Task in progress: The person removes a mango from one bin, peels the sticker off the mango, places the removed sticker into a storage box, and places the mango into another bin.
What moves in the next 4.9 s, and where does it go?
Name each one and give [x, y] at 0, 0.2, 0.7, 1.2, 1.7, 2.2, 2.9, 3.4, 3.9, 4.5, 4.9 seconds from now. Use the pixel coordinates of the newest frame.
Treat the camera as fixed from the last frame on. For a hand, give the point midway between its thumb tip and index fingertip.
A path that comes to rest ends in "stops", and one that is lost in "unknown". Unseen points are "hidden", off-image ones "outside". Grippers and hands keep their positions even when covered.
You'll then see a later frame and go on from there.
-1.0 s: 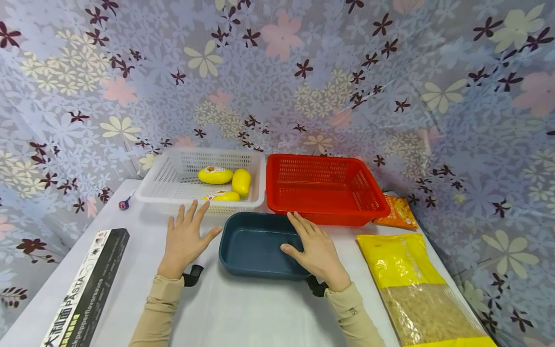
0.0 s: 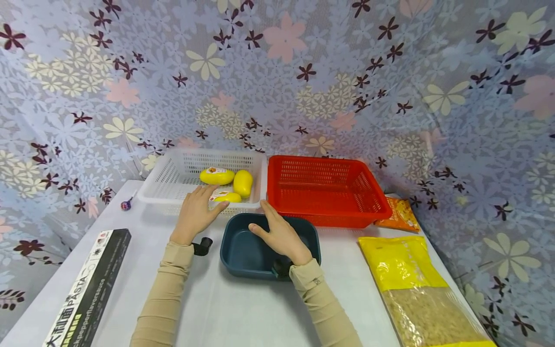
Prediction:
yellow mango: [226, 199] [226, 199] [226, 199] [226, 199] [226, 199] [226, 199] [233, 198] [230, 195] [223, 180] [227, 185] [226, 192]
white fruit sticker: [219, 196] [219, 196] [219, 196] [219, 196] [219, 196] [219, 196] [230, 196] [227, 189] [219, 174] [221, 180] [219, 189]
left hand: [231, 193] [230, 187] [236, 181] [234, 177] [235, 179] [233, 183] [241, 195] [238, 190] [233, 177] [235, 182] [234, 189]

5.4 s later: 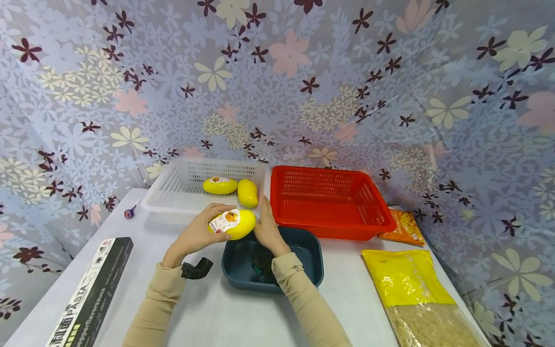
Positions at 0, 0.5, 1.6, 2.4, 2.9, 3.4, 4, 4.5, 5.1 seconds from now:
yellow mango: [233, 225] [238, 239] [276, 312] [270, 323] [268, 322] [267, 317] [272, 321] stops
white fruit sticker: [225, 222] [229, 236] [268, 308] [265, 318] [265, 317] [258, 326] [274, 269] [253, 256] [245, 261]
left hand: [241, 221] [246, 236] [281, 307] [276, 318] stops
right hand: [263, 205] [268, 210] [303, 244] [285, 293] [283, 301] [287, 305] [289, 254] [263, 245] [250, 252]

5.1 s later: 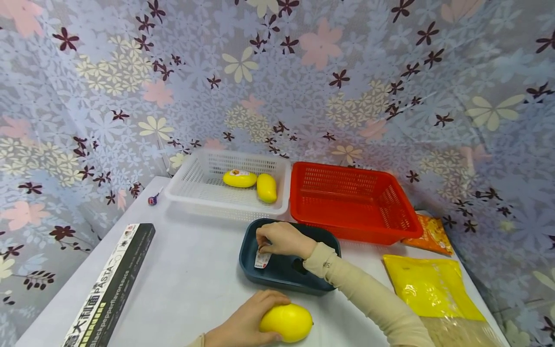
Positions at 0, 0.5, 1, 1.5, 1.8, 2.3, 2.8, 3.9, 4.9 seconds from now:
yellow mango: [286, 323] [286, 324] [286, 324] [287, 325] [287, 327] [287, 325] [287, 324] [287, 324] [300, 270]
left hand: [294, 314] [294, 315] [295, 317] [296, 320] [297, 321] [296, 322] [297, 322] [298, 321] [312, 269]
right hand: [268, 249] [262, 248] [261, 246] [260, 243] [262, 241] [272, 236] [301, 224] [376, 227] unknown

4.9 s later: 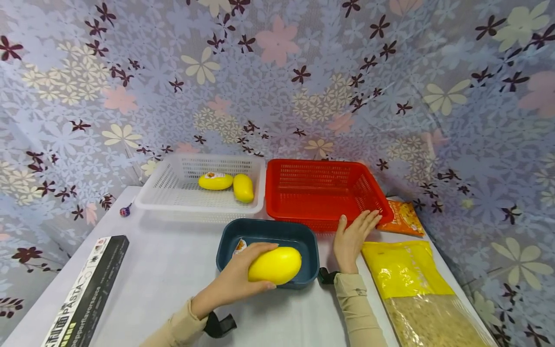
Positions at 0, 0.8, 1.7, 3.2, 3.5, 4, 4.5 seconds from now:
yellow mango: [275, 266] [302, 199] [297, 212] stops
left hand: [284, 263] [308, 196] [316, 188] [231, 189] [208, 193] [193, 201] [191, 200]

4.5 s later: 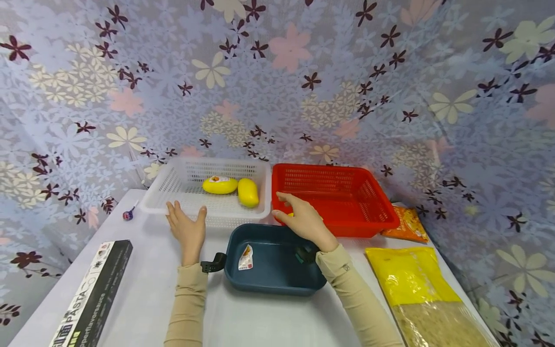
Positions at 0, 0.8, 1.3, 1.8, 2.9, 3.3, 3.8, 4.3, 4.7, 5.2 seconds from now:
yellow mango: [248, 193] [248, 193] [248, 193] [244, 189] [238, 186] [237, 184] [247, 197] [264, 232] [278, 270] [290, 300]
white fruit sticker: hidden hidden hidden hidden hidden hidden [238, 201] [257, 241] [272, 282] [284, 311]
right hand: [282, 203] [249, 185] [242, 178] [239, 173] [238, 177] [238, 172] [247, 184] [265, 216] [282, 250] [292, 275]

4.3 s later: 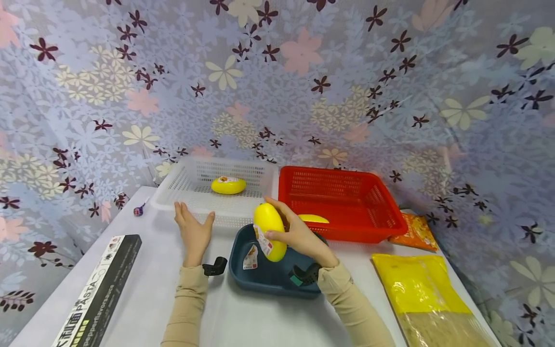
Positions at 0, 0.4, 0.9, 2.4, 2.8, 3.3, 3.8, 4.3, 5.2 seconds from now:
yellow mango: [270, 231] [283, 271] [294, 302] [285, 342] [280, 342] stops
white fruit sticker: [263, 240] [277, 281] [288, 311] [293, 339] [286, 339] [286, 340] [288, 342] [290, 343] [298, 345]
left hand: [206, 207] [250, 216] [272, 252] [289, 328] [281, 324] [285, 324] [292, 326] [297, 318] [301, 318]
right hand: [272, 216] [287, 250] [297, 275] [288, 329] [286, 331] [286, 332] [285, 333] [284, 332] [286, 337]

